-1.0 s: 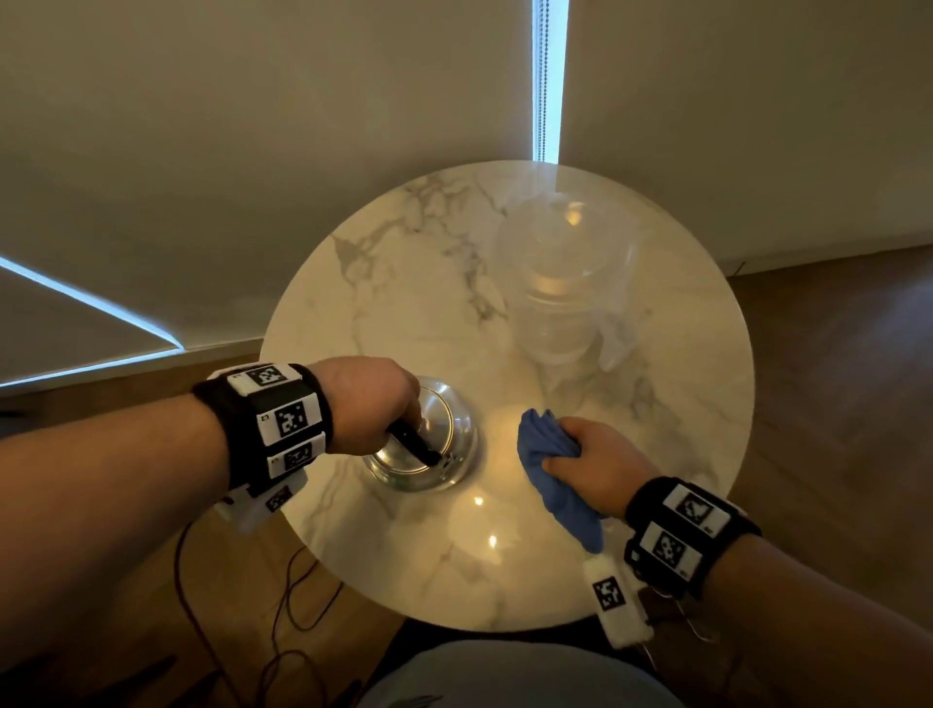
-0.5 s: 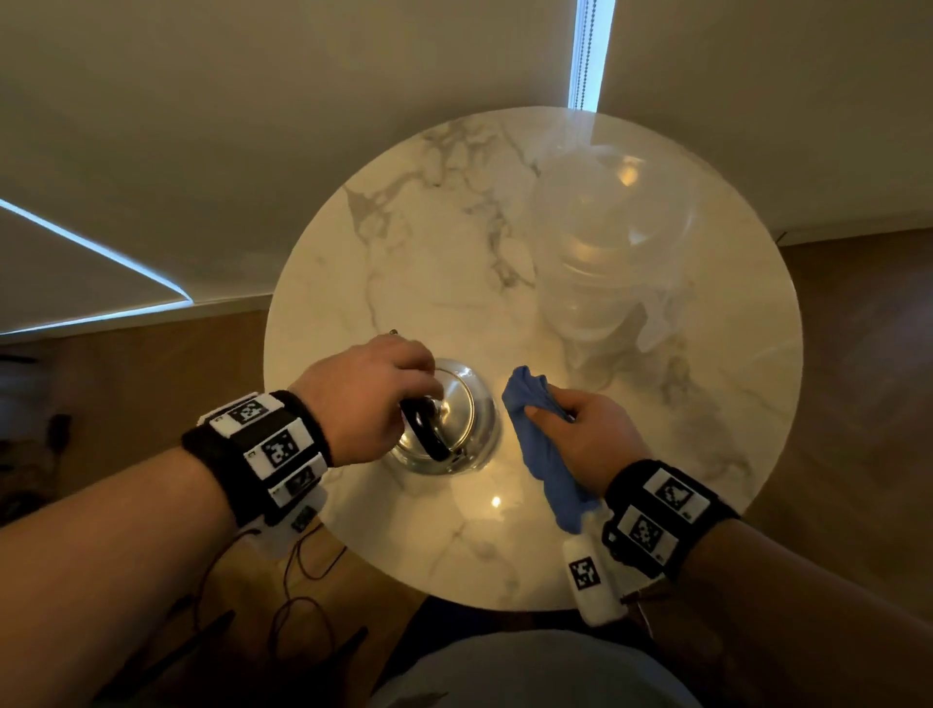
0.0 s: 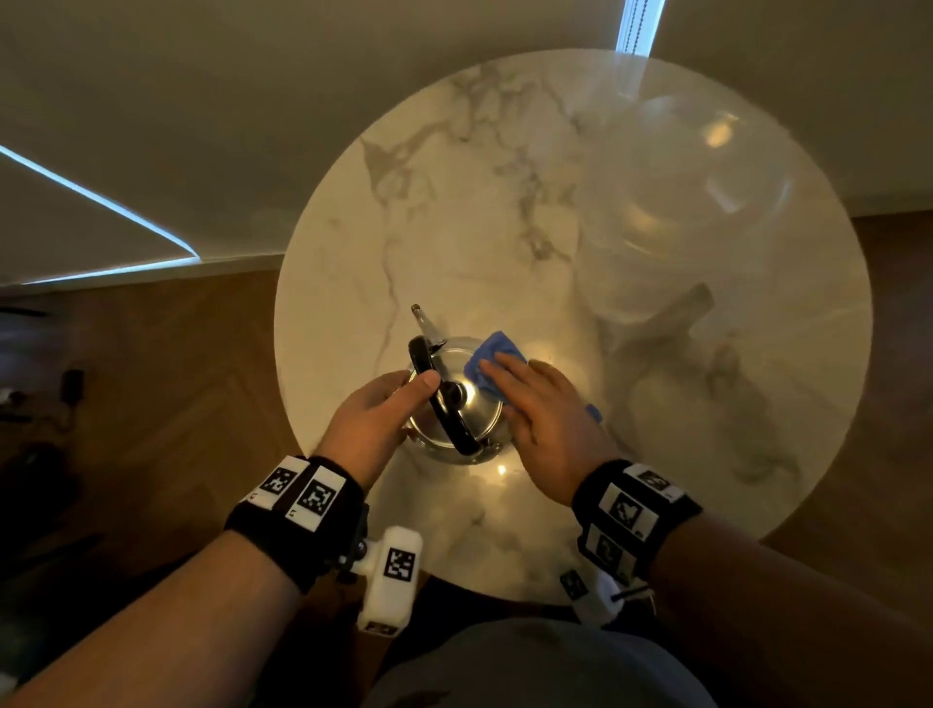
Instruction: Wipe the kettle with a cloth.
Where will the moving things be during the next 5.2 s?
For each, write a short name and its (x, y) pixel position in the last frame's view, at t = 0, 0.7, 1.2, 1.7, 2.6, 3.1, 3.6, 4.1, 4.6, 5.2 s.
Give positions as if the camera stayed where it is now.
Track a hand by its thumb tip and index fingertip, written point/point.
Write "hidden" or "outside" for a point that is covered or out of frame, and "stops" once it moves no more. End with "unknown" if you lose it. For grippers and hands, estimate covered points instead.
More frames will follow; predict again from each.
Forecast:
steel kettle with black handle: (461, 400) (461, 398) (460, 398) (457, 397) (458, 395) (461, 395) (463, 400) (468, 373) (481, 298) (470, 289)
blue cloth: (499, 365) (498, 354) (530, 417) (523, 434) (524, 452) (504, 351) (595, 428) (596, 389) (601, 408) (655, 439)
left hand: (433, 374)/(438, 374) (433, 371)/(444, 371) (431, 372)/(441, 374) (432, 372)/(437, 377) (432, 373)/(441, 383) (430, 376)/(435, 379) (414, 386)/(452, 357) (441, 350)/(453, 337) (455, 251)/(458, 245) (642, 381)/(632, 383)
right hand: (509, 404)/(489, 364) (500, 355)/(472, 344) (531, 382)/(500, 366) (538, 441)/(512, 414) (533, 424)/(526, 405) (513, 355)/(493, 336) (595, 388)/(574, 380) (614, 405)/(589, 358) (602, 371)/(599, 379) (650, 470)/(666, 393)

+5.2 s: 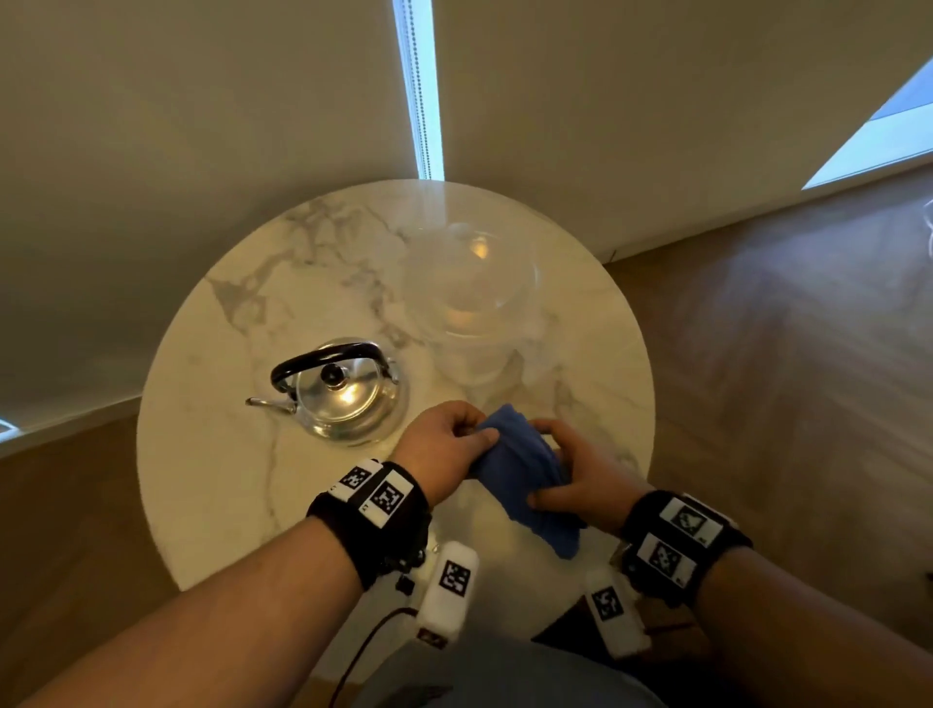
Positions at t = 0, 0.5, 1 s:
blue cloth: (522, 474) (599, 447) (596, 437)
left hand: (497, 432)/(491, 435) (564, 424)/(549, 394) (515, 567)/(522, 550)
right hand: (527, 501)/(521, 435) (615, 468)/(603, 441) (613, 481)/(592, 455)

